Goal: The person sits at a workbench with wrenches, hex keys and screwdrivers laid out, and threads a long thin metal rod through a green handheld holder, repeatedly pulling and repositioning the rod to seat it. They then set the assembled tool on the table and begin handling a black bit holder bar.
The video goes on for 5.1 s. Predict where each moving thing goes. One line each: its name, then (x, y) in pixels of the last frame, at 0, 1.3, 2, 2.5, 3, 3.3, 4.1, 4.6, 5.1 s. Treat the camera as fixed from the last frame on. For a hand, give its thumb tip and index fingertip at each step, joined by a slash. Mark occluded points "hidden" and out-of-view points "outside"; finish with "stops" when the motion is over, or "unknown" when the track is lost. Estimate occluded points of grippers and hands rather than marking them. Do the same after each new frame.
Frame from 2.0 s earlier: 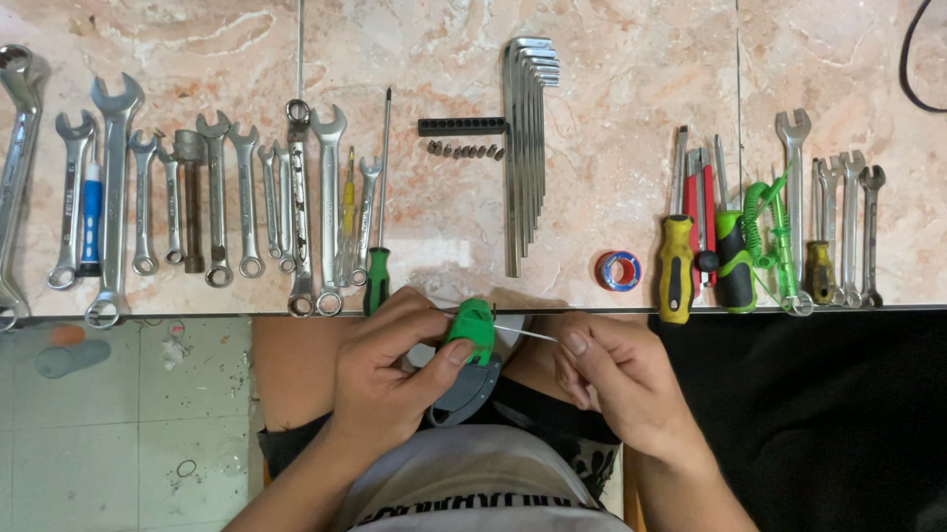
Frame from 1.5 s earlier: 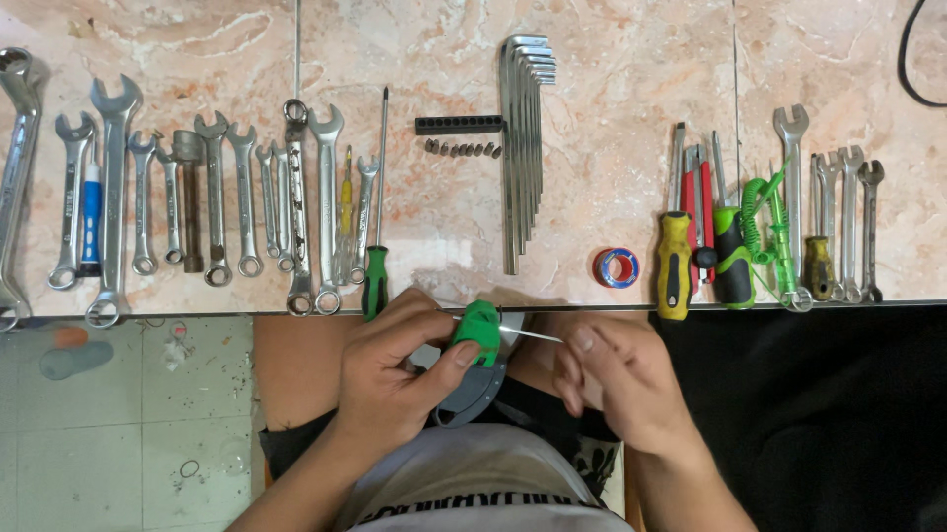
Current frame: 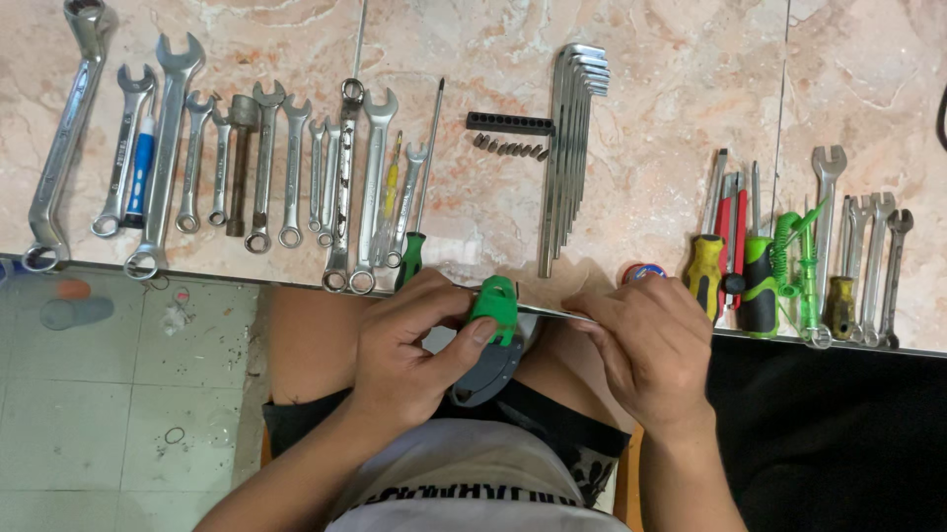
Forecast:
thin silver hex key: (550, 312) (563, 330) (562, 325) (557, 322) (567, 332) (562, 327) (577, 333) stops
left hand: (490, 325)/(487, 305) (499, 342)/(496, 319) (495, 334)/(492, 312) (489, 335)/(489, 314) (497, 339)/(496, 318) (486, 334)/(485, 314) (496, 341)/(497, 321) (499, 345)/(498, 327) (501, 341)/(495, 318)
right hand: (569, 318)/(583, 305) (617, 314)/(619, 380) (617, 316)/(582, 322) (598, 335)/(581, 287) (610, 336)/(594, 337) (597, 368)/(619, 308) (643, 335)/(617, 399) (639, 316)/(609, 356) (617, 317)/(608, 352)

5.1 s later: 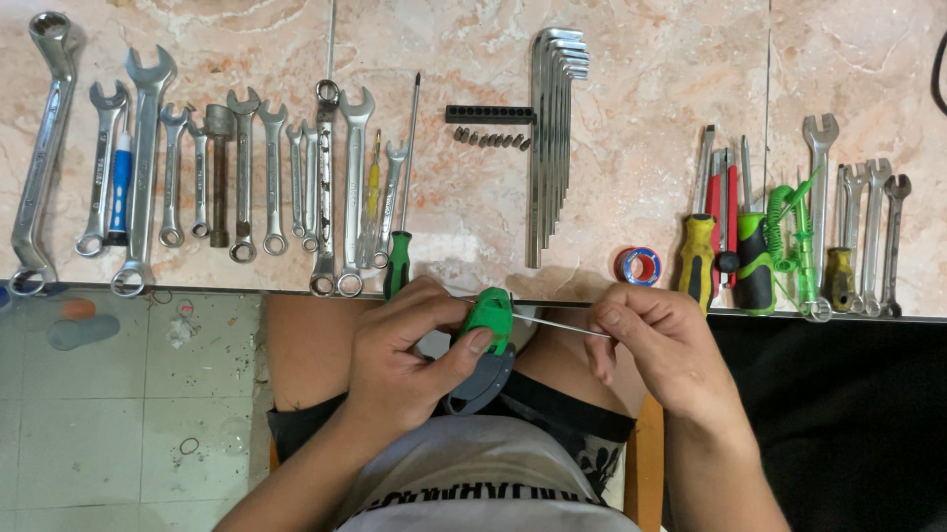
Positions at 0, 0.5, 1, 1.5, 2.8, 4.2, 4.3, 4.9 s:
green and gray hex key holder: (485, 346) (476, 339) (482, 343) (472, 335) (546, 262) (548, 283) stops
thin silver hex key: (567, 327) (565, 329) (566, 323) (595, 280) (589, 90) (593, 139) (589, 139) (629, 123)
tiny dark hex key: (511, 301) (501, 298) (509, 299) (493, 290) hidden hidden hidden hidden
left hand: (486, 337)/(479, 314) (475, 330)/(478, 309) (482, 335)/(481, 315) (469, 323)/(465, 306) (546, 253)/(539, 230) (551, 274)/(547, 252) stops
right hand: (605, 305)/(599, 341) (594, 327)/(586, 293) (625, 312)/(589, 303) (718, 275)/(651, 267) (621, 76)/(623, 69) (621, 106)/(608, 88) (631, 106)/(623, 89) (678, 141)/(691, 121)

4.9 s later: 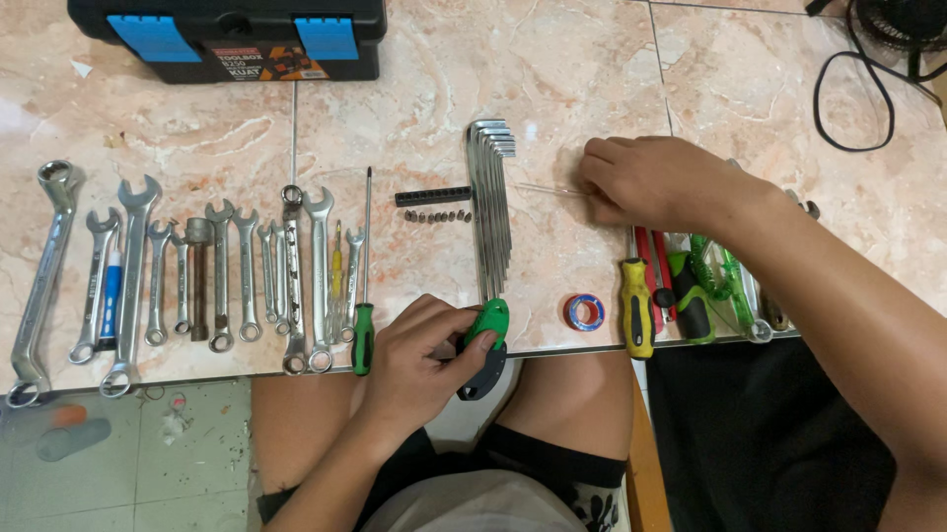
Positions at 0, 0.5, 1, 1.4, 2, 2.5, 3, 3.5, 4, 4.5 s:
green and gray hex key holder: (485, 346) (486, 341) (485, 341) (486, 339) (487, 339) (480, 341) (475, 413) (477, 463) (476, 471) (467, 472)
thin silver hex key: (553, 191) (539, 213) (510, 193) (512, 194) (507, 197) (509, 206) stops
tiny dark hex key: hidden hidden hidden hidden hidden hidden (499, 372) (481, 403) (463, 432) (495, 450)
left hand: (488, 338)/(482, 313) (488, 333)/(482, 311) (485, 333)/(480, 310) (487, 330)/(480, 310) (487, 331)/(481, 307) (480, 332)/(476, 309) (475, 405)/(468, 380) (481, 456)/(471, 438) (478, 467)/(462, 445) (471, 465)/(453, 444)
right hand: (591, 202)/(599, 184) (569, 170)/(559, 160) (528, 206)/(528, 183) (517, 223)/(516, 161) (514, 228)/(506, 155) (573, 288)/(557, 260) (517, 379)/(514, 346) (504, 433)/(505, 421) (506, 451)/(508, 443) (505, 465)/(506, 455)

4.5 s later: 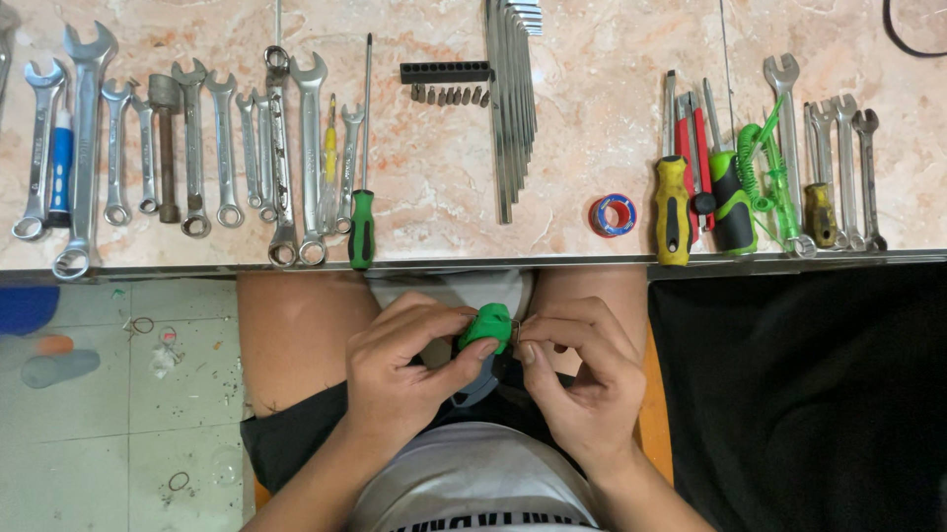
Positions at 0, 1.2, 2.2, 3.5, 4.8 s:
green and gray hex key holder: (484, 349) (487, 364) (496, 372) (498, 387) (489, 387)
tiny dark hex key: (515, 327) (518, 336) (526, 341) (540, 349) hidden
left hand: (487, 344)/(469, 319) (492, 354)/(475, 331) (499, 367)/(485, 342) (504, 378)/(494, 351) (495, 383)/(482, 352)
right hand: (525, 343)/(528, 330) (525, 351)/(521, 348) (539, 348)/(541, 345) (543, 354)/(522, 380) (579, 336)/(581, 390)

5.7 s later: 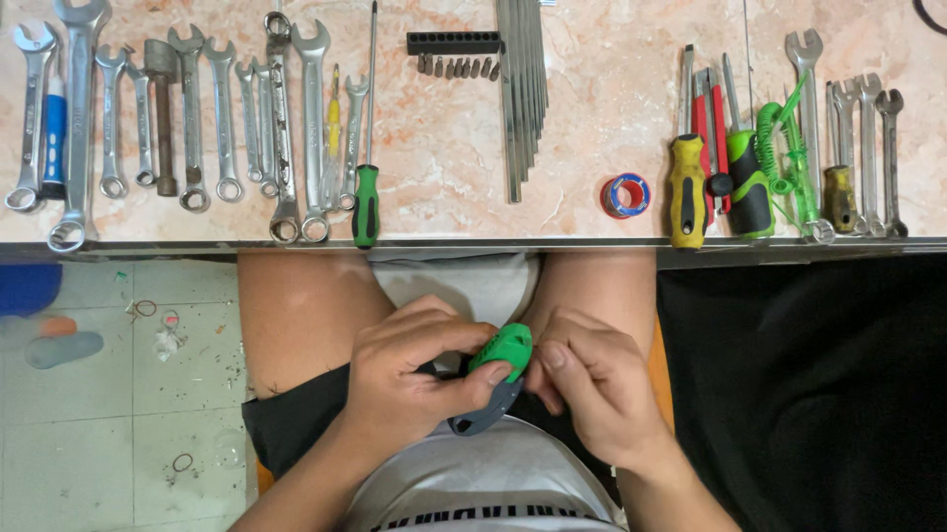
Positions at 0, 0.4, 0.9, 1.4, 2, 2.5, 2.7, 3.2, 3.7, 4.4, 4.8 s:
green and gray hex key holder: (496, 374) (492, 370) (496, 367) (496, 370) (490, 366) (490, 363) (491, 366) (494, 359) (484, 355) (484, 347) (430, 341)
tiny dark hex key: (534, 347) (531, 347) (537, 341) (537, 343) (530, 338) (539, 336) (525, 334) (534, 328) (525, 323) (533, 323) (557, 285)
left hand: (502, 363)/(490, 331) (500, 362)/(487, 330) (503, 364)/(487, 326) (505, 364)/(489, 336) (490, 358)/(470, 327) (492, 357)/(474, 323) (490, 360)/(472, 325) (494, 355)/(473, 321) (481, 349)/(457, 309) (495, 344)/(469, 334) (434, 328)/(387, 305)
right hand: (550, 345)/(543, 380) (537, 381)/(548, 345) (579, 317)/(554, 366) (559, 325)/(571, 385) (550, 341)/(553, 328) (524, 352)/(562, 306) (525, 339)/(537, 321) (555, 330)/(549, 329) (559, 352)/(552, 319) (564, 304)/(545, 310) (597, 274)/(583, 277)

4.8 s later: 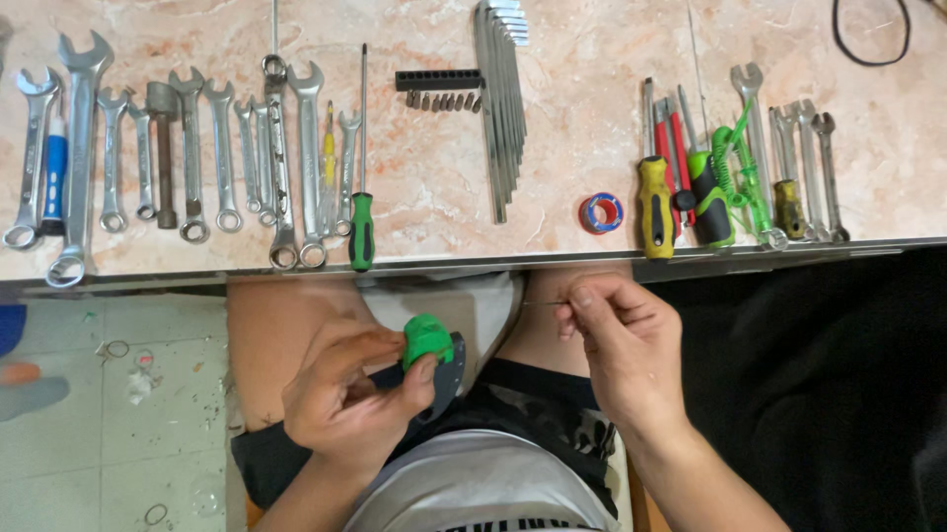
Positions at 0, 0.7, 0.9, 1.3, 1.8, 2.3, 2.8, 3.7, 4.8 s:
green and gray hex key holder: (431, 358) (488, 353) (486, 351) (487, 352) (487, 349) (490, 351) (488, 351) (479, 327) (484, 326)
tiny dark hex key: (545, 303) (547, 75) (523, 76) (515, 57) (515, 59) (516, 63) stops
left hand: (433, 345)/(390, 325) (489, 348)/(494, 321) (487, 345)/(492, 318) (488, 347)/(494, 322) (490, 344)/(493, 319) (491, 346)/(496, 320) (490, 344)/(495, 318) (458, 324)/(453, 282) (471, 362)/(470, 336)
right hand: (581, 290)/(568, 294) (551, 50)/(548, 40) (524, 47)/(525, 39) (530, 41)/(533, 28) (524, 72)/(520, 43) (523, 69)/(518, 42) (532, 39)/(530, 19) (492, 406)/(520, 292) (495, 387)/(501, 295)

